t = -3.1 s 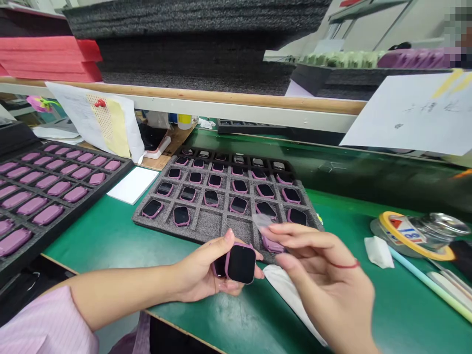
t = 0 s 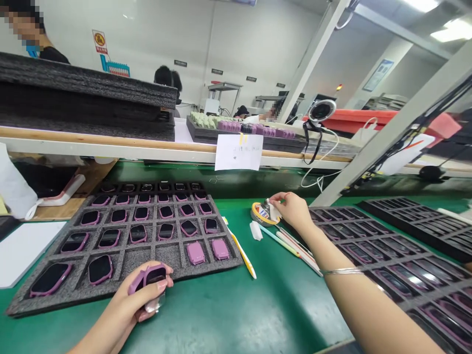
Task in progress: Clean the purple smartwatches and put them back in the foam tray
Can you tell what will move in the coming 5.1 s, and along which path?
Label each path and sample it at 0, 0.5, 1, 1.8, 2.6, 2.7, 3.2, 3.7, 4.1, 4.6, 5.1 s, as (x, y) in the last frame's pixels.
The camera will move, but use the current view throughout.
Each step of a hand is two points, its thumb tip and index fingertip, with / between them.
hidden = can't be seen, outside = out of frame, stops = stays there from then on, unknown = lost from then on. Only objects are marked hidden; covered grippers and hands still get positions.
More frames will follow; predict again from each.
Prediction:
purple smartwatch: (154, 276) (158, 284) (158, 285) (153, 282) (153, 292) (156, 291) (156, 293) (161, 294) (172, 276) (170, 262) (164, 260)
purple smartwatch: (136, 284) (140, 291) (142, 293) (134, 290) (136, 306) (137, 307) (137, 311) (141, 306) (142, 308) (155, 312) (127, 266)
white cleaning cloth: (274, 211) (224, 219) (181, 294) (201, 274) (247, 239) stops
left hand: (172, 276)/(169, 271) (172, 287)/(171, 278) (172, 288)/(163, 283) (170, 287)/(170, 280) (152, 260)/(168, 282) (152, 262)/(167, 284) (151, 262)/(168, 286) (154, 262)/(170, 289) (159, 264)/(162, 290) (181, 297)/(176, 312) (152, 255)/(147, 268)
right hand: (267, 198)/(270, 198) (223, 208)/(229, 216) (161, 271)/(163, 279) (185, 248)/(193, 251) (165, 309)/(156, 309) (176, 294)/(165, 299) (184, 321)/(158, 308) (158, 312)/(157, 274) (176, 281)/(171, 257) (174, 263)/(167, 248) (166, 259)/(164, 245)

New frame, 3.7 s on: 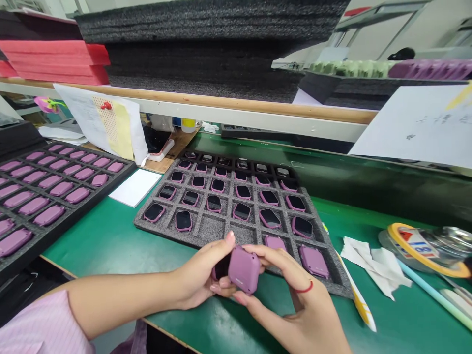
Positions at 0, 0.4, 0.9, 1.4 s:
purple smartwatch: (244, 269) (256, 257) (243, 238) (237, 234)
purple smartwatch: (221, 267) (223, 270) (230, 278) (208, 225)
left hand: (242, 235)/(250, 268) (247, 240)/(240, 264) (267, 286)/(248, 290) (234, 225)/(221, 233)
right hand: (238, 282)/(245, 249) (257, 264)/(261, 238) (249, 242)/(243, 224) (241, 234)/(240, 219)

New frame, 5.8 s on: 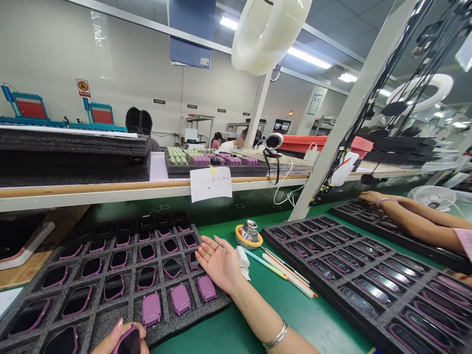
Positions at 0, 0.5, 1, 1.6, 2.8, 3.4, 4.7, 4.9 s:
purple smartwatch: hidden hidden hidden (135, 353) outside outside outside (132, 340)
yellow and white toothbrush: hidden hidden (228, 296) (228, 296) (228, 296) (228, 296) (228, 296) (234, 269)
right hand: (212, 236)/(204, 237) (210, 235)/(204, 239) (168, 307)/(172, 282) outside outside/(135, 329) outside/(135, 330) outside (199, 271)/(198, 266)

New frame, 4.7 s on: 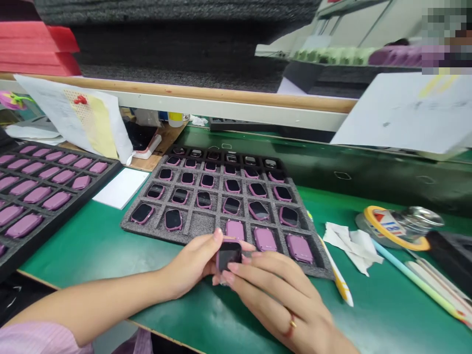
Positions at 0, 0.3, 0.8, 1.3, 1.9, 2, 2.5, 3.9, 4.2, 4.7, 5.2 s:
purple smartwatch: (229, 258) (221, 241) (218, 235) (221, 235) (223, 238) (223, 239) (221, 239) (220, 239) (220, 239) (221, 238) (234, 253)
yellow and white toothbrush: (334, 268) (356, 247) (392, 212) (452, 236) (262, 243) (259, 245) (268, 235) (271, 242) (274, 239) (341, 237) (337, 270)
left hand: (229, 228)/(251, 251) (238, 244)/(240, 235) (233, 239)/(234, 231) (234, 243)/(235, 233) (231, 245)/(231, 227) (230, 246)/(231, 227) (238, 244)/(231, 236) (238, 244)/(231, 237) (238, 244)/(231, 237) (236, 246)/(230, 239) (232, 228)/(250, 245)
right hand: (242, 297)/(225, 284) (305, 224)/(299, 218) (385, 222)/(389, 226) (424, 218)/(419, 241) (256, 246)/(260, 249) (254, 246)/(260, 252) (258, 240)/(267, 250) (263, 243)/(271, 257) (261, 241)/(269, 254) (327, 226)/(339, 250) (242, 274)/(237, 273)

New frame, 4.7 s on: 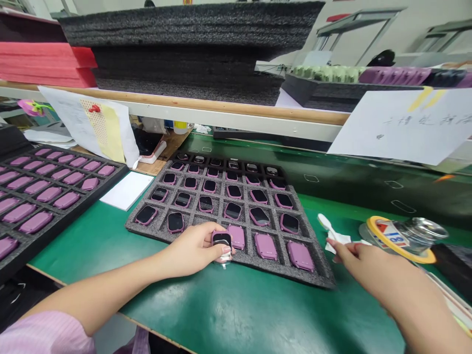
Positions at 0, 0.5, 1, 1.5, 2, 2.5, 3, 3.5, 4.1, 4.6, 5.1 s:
purple smartwatch: (221, 242) (233, 256) (237, 268) (239, 265) (236, 269) (237, 264) (202, 228) stops
yellow and white toothbrush: (341, 245) (338, 274) stops
purple smartwatch: (145, 214) (145, 214) (145, 214) (145, 214) (145, 214) (145, 214) (145, 214) (144, 219) (152, 214) (161, 207) (214, 244)
purple smartwatch: (175, 222) (175, 222) (175, 222) (175, 222) (175, 222) (175, 222) (175, 222) (172, 224) (178, 197) (220, 211) (239, 249)
purple smartwatch: (159, 194) (159, 194) (159, 194) (159, 194) (159, 194) (159, 194) (159, 194) (159, 194) (162, 197) (169, 210) (222, 245)
purple smartwatch: (182, 199) (182, 199) (182, 199) (182, 199) (182, 199) (182, 199) (182, 199) (182, 199) (182, 190) (213, 209) (231, 246)
left hand: (235, 249)/(230, 242) (231, 230)/(249, 248) (238, 238)/(259, 257) (235, 236)/(256, 257) (230, 229)/(237, 256) (231, 228)/(235, 255) (213, 341)/(232, 336) (149, 209)/(151, 212) (165, 194)/(160, 192) (174, 200)/(172, 207) (240, 223)/(246, 246)
right hand: (328, 234)/(340, 259) (240, 275)/(235, 273) (284, 247)/(284, 246) (254, 293)/(236, 280) (227, 283)/(235, 247) (233, 275)/(238, 244) (200, 232)/(202, 215) (171, 234)/(166, 217) (172, 200)/(178, 193) (211, 218)/(213, 194) (230, 257)/(227, 225)

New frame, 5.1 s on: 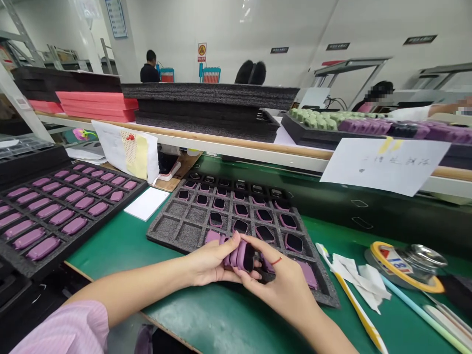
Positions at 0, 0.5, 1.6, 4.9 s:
purple smartwatch: (227, 252) (234, 264) (235, 266) hidden
purple smartwatch: (249, 258) (263, 277) (265, 284) hidden
purple smartwatch: (234, 254) (243, 268) (245, 272) hidden
purple smartwatch: (241, 256) (253, 273) (255, 279) hidden
left hand: (249, 233)/(255, 256) (240, 239)/(257, 262) (249, 265)/(249, 264) (122, 162)/(120, 160)
right hand: (241, 265)/(238, 236) (231, 273)/(247, 228) (237, 276)/(251, 234) unknown

